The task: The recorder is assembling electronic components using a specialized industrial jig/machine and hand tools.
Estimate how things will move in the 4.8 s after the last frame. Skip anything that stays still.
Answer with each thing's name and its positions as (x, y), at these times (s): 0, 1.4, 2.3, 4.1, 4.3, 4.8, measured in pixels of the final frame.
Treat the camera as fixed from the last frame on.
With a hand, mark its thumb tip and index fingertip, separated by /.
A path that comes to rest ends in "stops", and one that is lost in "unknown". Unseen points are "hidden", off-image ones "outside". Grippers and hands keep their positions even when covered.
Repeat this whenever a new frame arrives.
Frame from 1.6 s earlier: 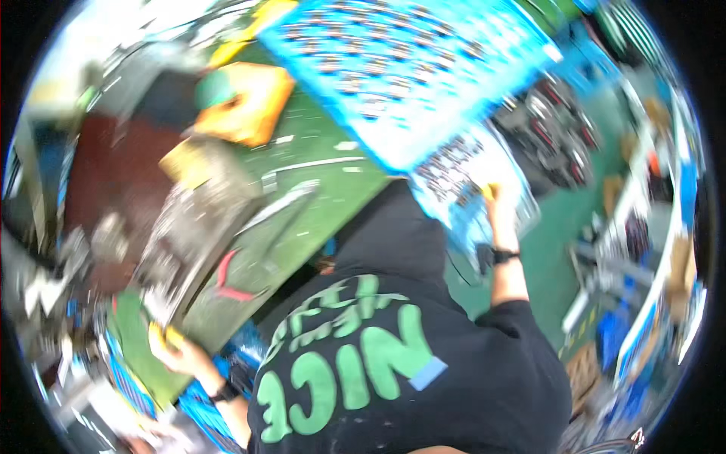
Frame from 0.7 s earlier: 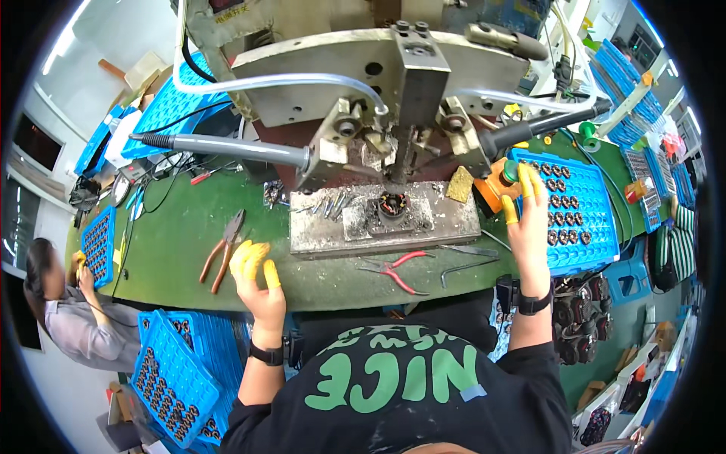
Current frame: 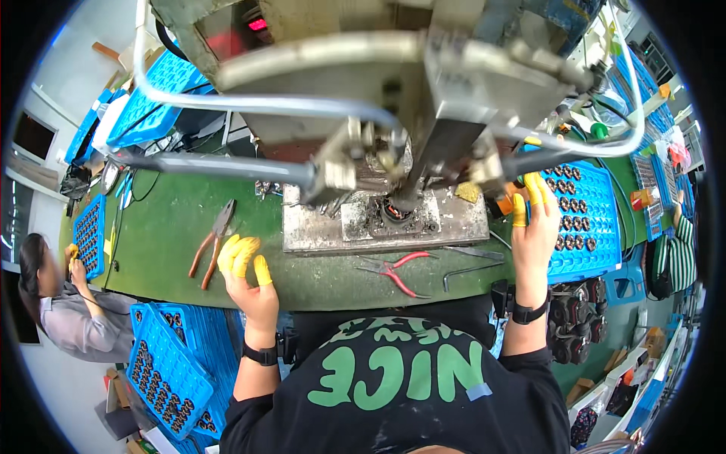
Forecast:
orange-handled pliers: (213, 242) (305, 301) (350, 278) stops
blue plastic tray of stators: (168, 372) (168, 372) (168, 372) (152, 375) (116, 373) (169, 302)
left hand: (261, 258)/(256, 246) (297, 316)/(300, 297) (160, 305)/(151, 296) (146, 403)/(147, 395) (144, 411)/(143, 399) (142, 381)/(138, 371)
right hand: (516, 200)/(530, 175) (499, 246)/(506, 227) (498, 243)/(502, 227) (495, 246)/(502, 229) (450, 210)/(445, 182) (427, 206)/(410, 187)

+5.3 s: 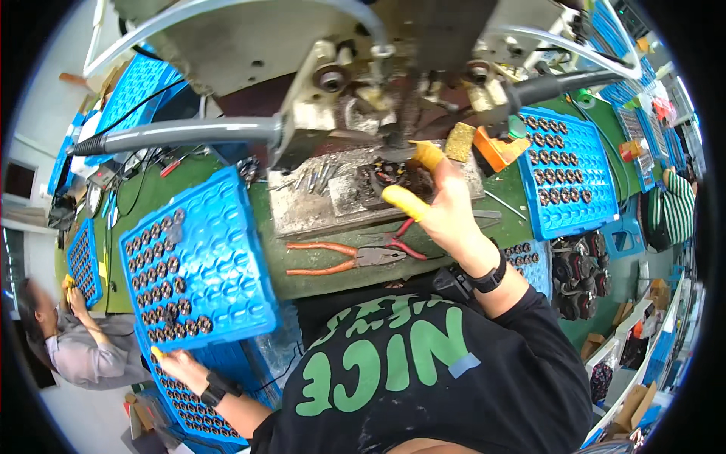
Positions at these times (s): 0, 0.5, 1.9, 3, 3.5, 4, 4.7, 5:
round copper-wound stator: (389, 173) (438, 176) (498, 189) (508, 207) (513, 207) (514, 155) (508, 147) (596, 172)
round copper-wound stator: hidden hidden (179, 274) (381, 170) (386, 173) stops
left hand: (160, 353)/(164, 349) (143, 340)/(149, 331) (194, 274)/(177, 264) (403, 193)/(366, 154) (401, 189)/(367, 152) (280, 258)/(240, 237) (254, 266)/(239, 254) (248, 268)/(237, 253)
right hand: (384, 194)/(393, 156) (433, 203)/(441, 153) (497, 206)/(510, 171) (497, 226)/(517, 197) (501, 223)/(522, 196) (507, 161)/(522, 137) (492, 164)/(513, 133) (581, 174)/(590, 163)

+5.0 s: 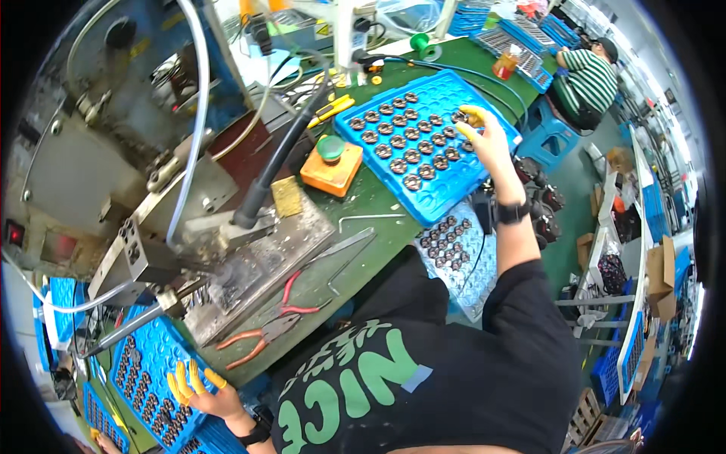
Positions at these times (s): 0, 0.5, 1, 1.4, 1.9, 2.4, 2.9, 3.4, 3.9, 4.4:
round copper-wound stator: (462, 118) (480, 133) hidden hidden hidden hidden hidden hidden hidden hidden
round copper-wound stator: hidden hidden hidden hidden (189, 412) (190, 412) (170, 404) (189, 373) (186, 364) (189, 363)
left hand: (203, 371)/(190, 364) (201, 371)/(190, 363) (204, 373)/(193, 366) (186, 408)/(170, 401) (189, 416)/(176, 413) (196, 417)/(181, 414) (180, 404)/(161, 398) (200, 368)/(180, 368) (198, 359)/(179, 361) (199, 361)/(180, 360)
right hand: (451, 130)/(456, 112) (471, 133)/(473, 127) (465, 144)/(467, 134) (428, 173)/(422, 160) (360, 231)/(349, 224) (359, 232)/(348, 226) (359, 229)/(348, 224) (356, 233)/(346, 228) (354, 224)/(345, 218) (355, 226)/(346, 219)

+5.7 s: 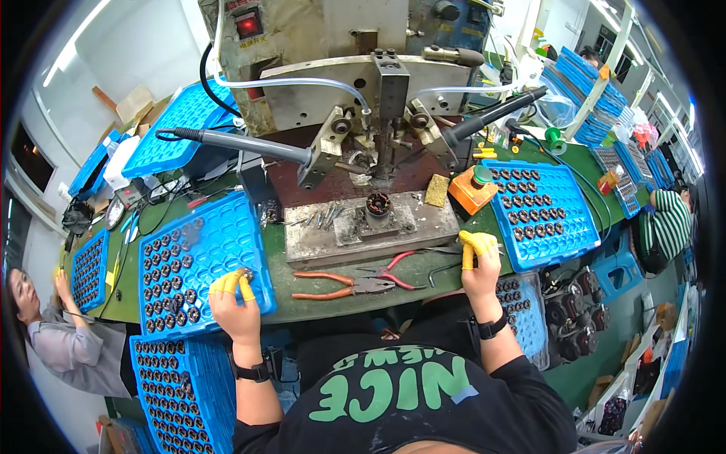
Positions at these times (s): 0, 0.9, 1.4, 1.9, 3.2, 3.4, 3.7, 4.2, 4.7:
black hex key: (447, 268) (447, 268) (447, 268) (447, 268) (449, 267) (442, 274) (433, 276) (438, 273) (442, 269)
left hand: (243, 281)/(240, 274) (325, 174)/(299, 84) unknown
right hand: (467, 248)/(465, 235) (464, 252)/(460, 242) (464, 255)/(460, 246) (464, 255)/(460, 245) (458, 280)/(460, 269) (448, 287)/(450, 272) (440, 285)/(439, 274) (445, 284)/(439, 268) (479, 205)/(487, 174)

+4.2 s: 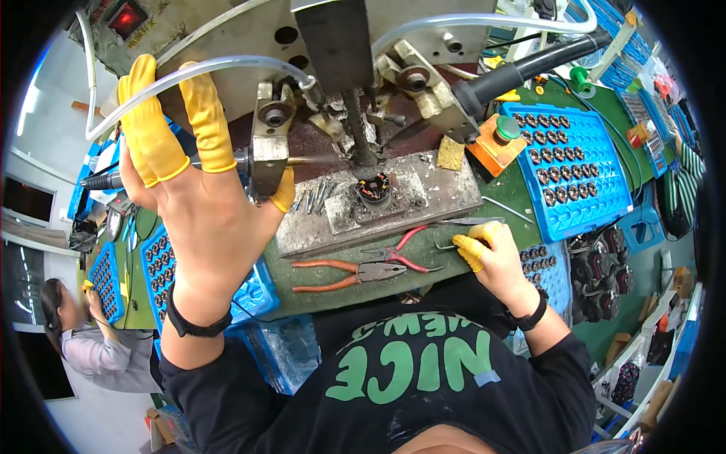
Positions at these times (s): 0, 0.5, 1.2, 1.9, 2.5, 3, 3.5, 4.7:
left hand: (273, 164)/(201, 62) (268, 167)/(214, 58) (254, 169)/(215, 49) (216, 285)/(152, 260) (206, 292)/(191, 277) (286, 246)/(274, 230) (279, 246)/(270, 231) (257, 248)/(251, 234)
right hand: (465, 256)/(458, 241) (504, 166)/(514, 130) unknown

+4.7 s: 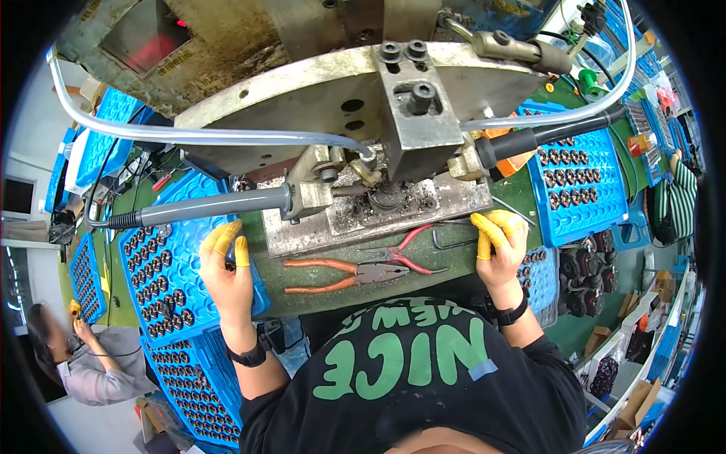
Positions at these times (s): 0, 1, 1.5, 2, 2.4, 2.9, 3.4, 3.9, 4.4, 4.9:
round copper-wound stator: (387, 194) (387, 194) (522, 178) (597, 194) hidden hidden hidden hidden hidden hidden
black hex key: (461, 244) (461, 244) (461, 244) (461, 244) (461, 244) (450, 245) (466, 237) (457, 229) (368, 179) (320, 176)
left hand: (243, 242)/(237, 227) (229, 252)/(220, 234) (194, 287)/(185, 274) (211, 256)/(204, 239) (206, 270)/(197, 253) (209, 255)/(182, 228) (218, 237)/(158, 204) (236, 235)/(186, 207) (314, 202)/(278, 155) (332, 210)/(285, 173)
right hand: (481, 230)/(478, 217) (429, 226)/(445, 183) (496, 192)/(515, 155) (589, 200)/(598, 188) (571, 213)/(580, 197) (459, 249)/(457, 236) (479, 243)/(478, 234) (540, 260)/(530, 212) (519, 222)/(452, 180) (510, 250)/(458, 208)

